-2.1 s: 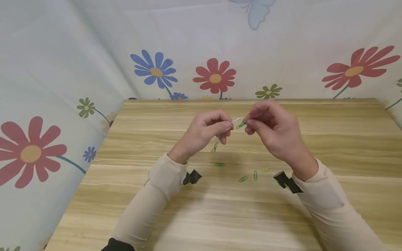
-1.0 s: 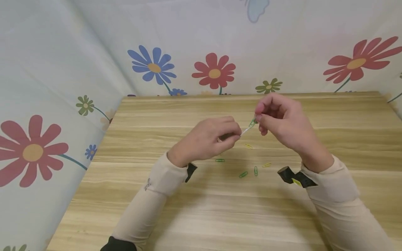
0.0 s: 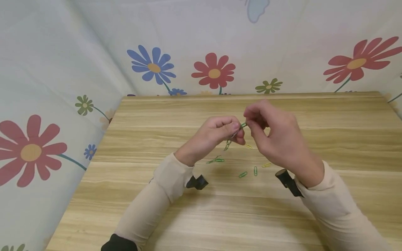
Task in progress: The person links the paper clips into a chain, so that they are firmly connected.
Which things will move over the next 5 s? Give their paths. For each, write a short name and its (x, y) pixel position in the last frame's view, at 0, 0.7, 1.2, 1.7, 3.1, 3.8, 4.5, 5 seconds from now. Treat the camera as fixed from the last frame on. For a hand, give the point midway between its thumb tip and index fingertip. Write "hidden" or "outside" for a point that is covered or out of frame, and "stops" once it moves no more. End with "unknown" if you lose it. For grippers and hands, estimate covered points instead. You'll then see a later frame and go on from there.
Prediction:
paper clip chain: (228, 144) (232, 142) (208, 127) (197, 121) (210, 129) (223, 141) (222, 142) (224, 145)
green paper clip: (243, 125) (242, 122) (213, 103) (201, 95) (213, 101) hidden hidden hidden
green paper clip: (219, 160) (219, 160) (219, 160) (216, 160) (221, 145) (242, 116) (246, 115) (242, 121)
left hand: (236, 132) (236, 126) (208, 106) (196, 100) (205, 107) (228, 123) (228, 123) (233, 127)
right hand: (242, 120) (241, 118) (226, 135) (216, 163) (217, 147) (239, 115) (244, 113) (240, 119)

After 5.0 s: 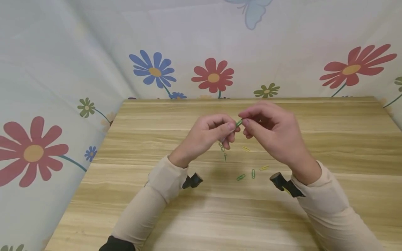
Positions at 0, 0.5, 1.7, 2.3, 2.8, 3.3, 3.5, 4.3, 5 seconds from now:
paper clip chain: (222, 146) (213, 138) (212, 139) (221, 145) (221, 153) (218, 158) (228, 152) (229, 156) (232, 141)
green paper clip: (239, 123) (224, 108) (224, 109) (238, 121) (242, 130) (243, 131) (242, 133) hidden hidden
yellow paper clip: (247, 149) (247, 149) (245, 130) (244, 132) (247, 130) (252, 123) (248, 124) (246, 129) (245, 127)
left hand: (231, 129) (219, 116) (217, 118) (228, 127) (233, 135) (234, 137) (237, 132) (239, 134) (238, 131)
right hand: (238, 121) (241, 135) (244, 130) (243, 125) (247, 118) (253, 114) (252, 118) (246, 118) (246, 120)

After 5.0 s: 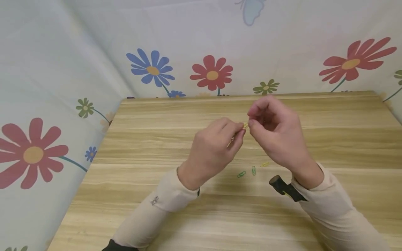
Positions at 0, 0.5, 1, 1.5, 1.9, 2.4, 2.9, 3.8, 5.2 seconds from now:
paper clip chain: (232, 140) (241, 151) (235, 158) (204, 128) (192, 124) (192, 126) (197, 125) (219, 145) (223, 147)
yellow paper clip: (245, 126) (247, 129) (246, 124) (207, 89) (188, 84) (189, 83) (194, 84) (232, 110) (237, 118)
green paper clip: (254, 171) (254, 171) (254, 171) (254, 171) (254, 171) (252, 172) (251, 168) (253, 142) (245, 115)
left hand: (238, 130) (240, 132) (239, 136) (202, 106) (187, 97) (189, 96) (193, 97) (226, 122) (232, 124)
right hand: (246, 119) (247, 121) (248, 118) (254, 150) (251, 168) (245, 171) (248, 171) (251, 137) (244, 111)

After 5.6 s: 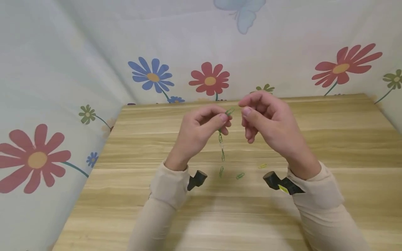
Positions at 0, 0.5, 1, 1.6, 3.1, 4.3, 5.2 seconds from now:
paper clip chain: (221, 143) (189, 136) (206, 137) (213, 142) (216, 150) (223, 149) (206, 133)
green paper clip: (230, 112) (207, 90) (225, 93) (232, 99) (242, 113) hidden hidden
green paper clip: (240, 176) (240, 176) hidden hidden (247, 110) (253, 115) (221, 90)
left hand: (223, 118) (203, 97) (220, 102) (227, 108) (234, 120) (240, 123) (215, 104)
right hand: (237, 111) (232, 167) (236, 176) (234, 175) (246, 107) (253, 109) (258, 163)

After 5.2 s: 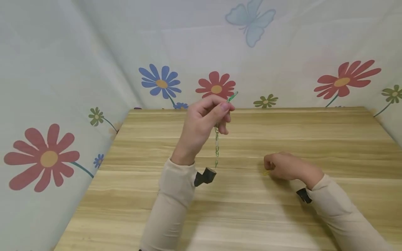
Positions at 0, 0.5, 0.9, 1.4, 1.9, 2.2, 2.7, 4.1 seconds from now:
paper clip chain: (217, 136) (216, 134) (218, 136) (223, 140) (222, 141) (223, 141) (223, 147) (228, 151)
green paper clip: (233, 96) (230, 93) (233, 95) (240, 100) (241, 102) (243, 104) (247, 114) (273, 112)
yellow paper clip: (267, 174) hidden hidden hidden (267, 134) (267, 119) (259, 113) (287, 106)
left hand: (226, 110) (222, 107) (224, 108) (230, 112) (232, 114) (233, 115) (235, 120) (244, 131)
right hand: (262, 169) (261, 173) (260, 177) (256, 160) (261, 136) (261, 122) (258, 113) (287, 108)

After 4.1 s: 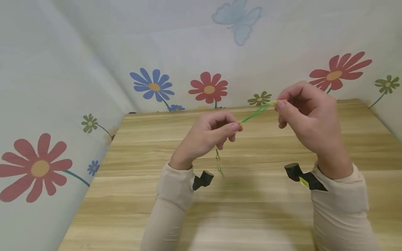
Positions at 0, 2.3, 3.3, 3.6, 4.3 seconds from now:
paper clip chain: (218, 152) (305, 130) (250, 148) (248, 157) (251, 149)
yellow paper clip: (273, 103) (400, 63) (255, 113) (247, 116) (245, 119)
left hand: (234, 130) (232, 128) (231, 117) (232, 113) (233, 113)
right hand: (274, 105) (382, 74) (253, 114) (247, 114) (243, 120)

